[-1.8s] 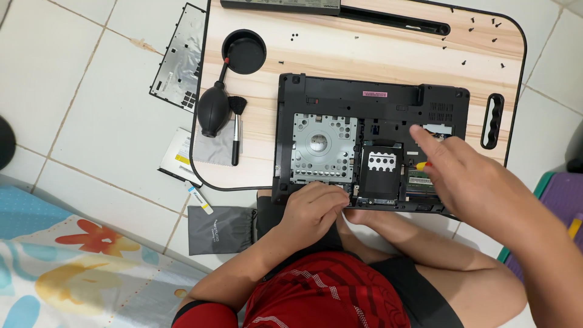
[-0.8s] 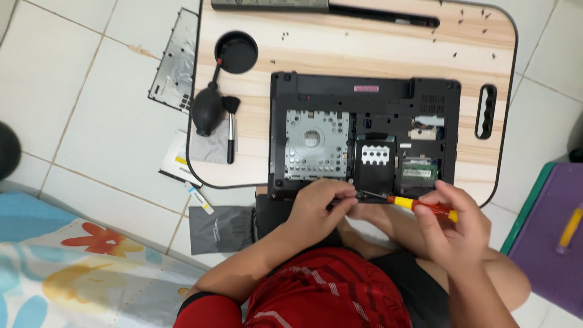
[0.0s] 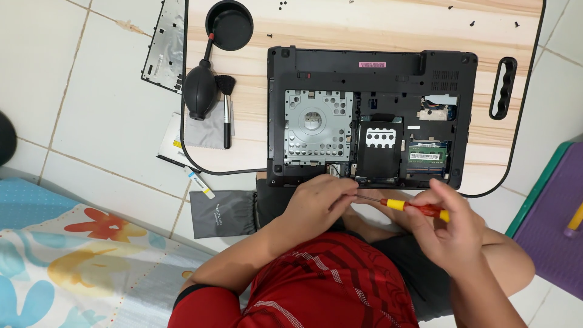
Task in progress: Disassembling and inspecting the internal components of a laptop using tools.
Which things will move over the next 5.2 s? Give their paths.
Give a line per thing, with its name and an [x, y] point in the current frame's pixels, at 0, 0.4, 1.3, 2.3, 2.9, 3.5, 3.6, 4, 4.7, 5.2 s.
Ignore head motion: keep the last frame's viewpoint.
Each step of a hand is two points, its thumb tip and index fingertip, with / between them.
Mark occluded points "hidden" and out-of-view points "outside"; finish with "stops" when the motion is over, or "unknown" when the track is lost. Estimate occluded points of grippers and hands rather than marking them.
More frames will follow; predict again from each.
red and yellow screwdriver: [406, 207] [402, 200] [386, 167] [370, 169] [364, 168] [359, 171] [358, 170] [356, 167] [353, 161] [360, 162]
left hand: [353, 197]/[354, 186] [360, 192]/[365, 179] [342, 168]/[365, 151] [338, 188]/[351, 172] [347, 219]/[354, 214] [352, 194]/[362, 181] [353, 192]/[360, 178] [355, 192]/[363, 175] stops
right hand: [410, 207]/[434, 178] [405, 201]/[422, 181] [385, 174]/[384, 138] [370, 177]/[359, 143] [354, 186]/[356, 138] [346, 197]/[350, 145] [344, 200]/[341, 156] [334, 190]/[343, 144] [350, 183]/[345, 133] [366, 178]/[347, 130]

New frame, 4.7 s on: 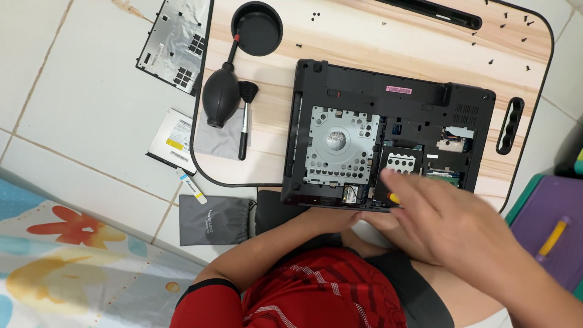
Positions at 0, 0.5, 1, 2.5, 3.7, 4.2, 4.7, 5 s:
red and yellow screwdriver: [394, 198] [402, 200] [404, 199] hidden hidden [412, 204] [437, 241] [446, 240]
left hand: [362, 215]/[369, 198] [362, 216]/[370, 197] [361, 213]/[366, 198] [361, 215]/[372, 200] [360, 183]/[368, 166] [387, 36]/[389, 29] [367, 59]/[373, 42] [365, 109]/[368, 94]
right hand: [385, 218]/[392, 169] [403, 214]/[396, 167] [400, 212]/[397, 166] [378, 231]/[383, 174] [401, 227]/[395, 190] [410, 224]/[412, 200] [441, 241]/[472, 223] [460, 243]/[491, 226]

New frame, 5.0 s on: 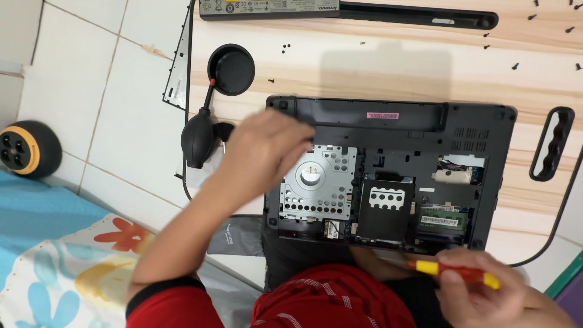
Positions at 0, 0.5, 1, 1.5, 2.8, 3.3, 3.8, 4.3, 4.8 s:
red and yellow screwdriver: [437, 269] [526, 232] [524, 216] [524, 214] [438, 278] [432, 278] [426, 277] [420, 264] [422, 255]
left hand: [308, 148]/[308, 133] [317, 209]/[319, 201] [316, 130]/[324, 122] [353, 33]/[358, 32] [366, 271]/[374, 265] [368, 278]/[372, 272] [364, 276]/[368, 270] [359, 264]/[360, 259] [364, 258]/[364, 252]
right hand: [455, 272]/[489, 254] [544, 237]/[565, 229] [543, 213]/[556, 213] [544, 217]/[551, 209] [460, 283]/[488, 272] [453, 286]/[475, 271] [443, 281]/[464, 274] [427, 268]/[456, 256] [431, 258]/[461, 248]

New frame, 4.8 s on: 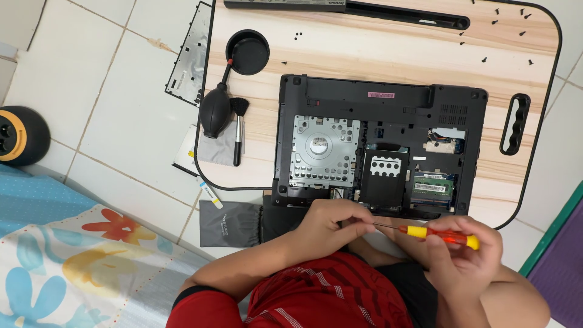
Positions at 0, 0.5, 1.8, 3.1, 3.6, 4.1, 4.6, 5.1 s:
red and yellow screwdriver: [425, 232] [426, 230] [427, 224] [448, 238] [458, 235] [482, 210] [478, 177] [485, 188]
silver optical disc drive: [186, 153] [186, 153] [186, 153] [186, 153] [186, 153] [186, 153] [196, 145] [160, 158]
left hand: [371, 229]/[371, 224] [371, 228]/[372, 222] [371, 223]/[374, 216] [384, 237]/[388, 227] [378, 241]/[384, 226] [164, 115]/[159, 109] [217, 161]/[176, 136] [153, 162]/[145, 154]
right hand: [433, 236]/[462, 224] [434, 232]/[463, 219] [433, 225]/[470, 205] [416, 235]/[413, 226] [427, 228]/[423, 223] [453, 200]/[451, 199] [450, 183]/[450, 174] [452, 181]/[452, 181]

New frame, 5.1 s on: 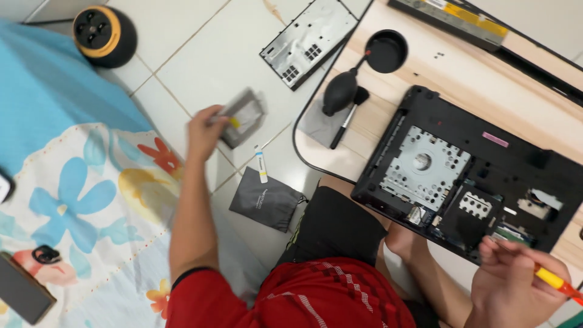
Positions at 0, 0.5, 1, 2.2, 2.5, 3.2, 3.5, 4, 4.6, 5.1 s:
red and yellow screwdriver: [556, 282] outside [580, 313] outside outside [561, 300] [547, 290] [540, 283] [543, 289] [545, 287]
silver optical disc drive: [240, 118] [326, 154] [376, 154] [362, 151] [364, 163] [329, 221] [274, 209] [298, 197] [326, 143] [342, 111]
black rubber air blower: [340, 92] [340, 92] [340, 92] [340, 92] [340, 92] [340, 92] [340, 92] [340, 92] [367, 74] [396, 55]
left hand: [225, 119]/[220, 109] [292, 119]/[288, 108] [364, 103]/[356, 98] [329, 112]/[325, 101] [324, 140]/[324, 129] [313, 248]/[307, 236] [254, 222]/[232, 206] [308, 119]/[316, 121] [358, 88]/[354, 75] [382, 69]/[387, 42]
right hand: [520, 263]/[519, 263] [552, 278]/[549, 275] [550, 291]/[551, 288] [555, 295]/[552, 295] [553, 291]/[552, 289] [530, 273]/[528, 275] [516, 266]/[513, 268] [508, 259]/[506, 261] [516, 266]/[511, 266] [517, 264]/[511, 265]

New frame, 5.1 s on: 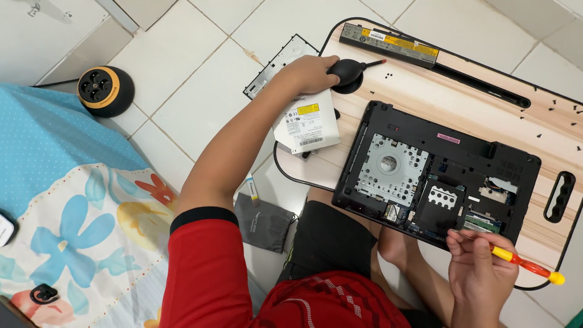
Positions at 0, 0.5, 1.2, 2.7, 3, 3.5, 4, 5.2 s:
red and yellow screwdriver: [511, 257] [509, 252] [511, 259] [474, 259] [451, 246] [533, 256] [545, 294] [565, 292]
silver optical disc drive: [306, 120] [272, 178] [293, 142] [364, 244] [348, 236] [317, 151] [315, 138] [330, 150]
light grey cleaning cloth: [301, 143] [301, 143] [327, 125] [322, 120] stops
left hand: [336, 83]/[337, 63] [309, 132]/[292, 135] [325, 111]/[315, 109] [323, 239]/[341, 200] [316, 228]/[320, 191] [297, 154]/[282, 119] [296, 139]/[285, 106] [316, 149]/[304, 115]
right hand: [483, 240]/[479, 242] [479, 238]/[477, 239] [480, 245]/[478, 244] [436, 237]/[449, 227] [412, 226]/[418, 215] [505, 230]/[505, 230] [519, 269]/[518, 268] [551, 281]/[542, 275]

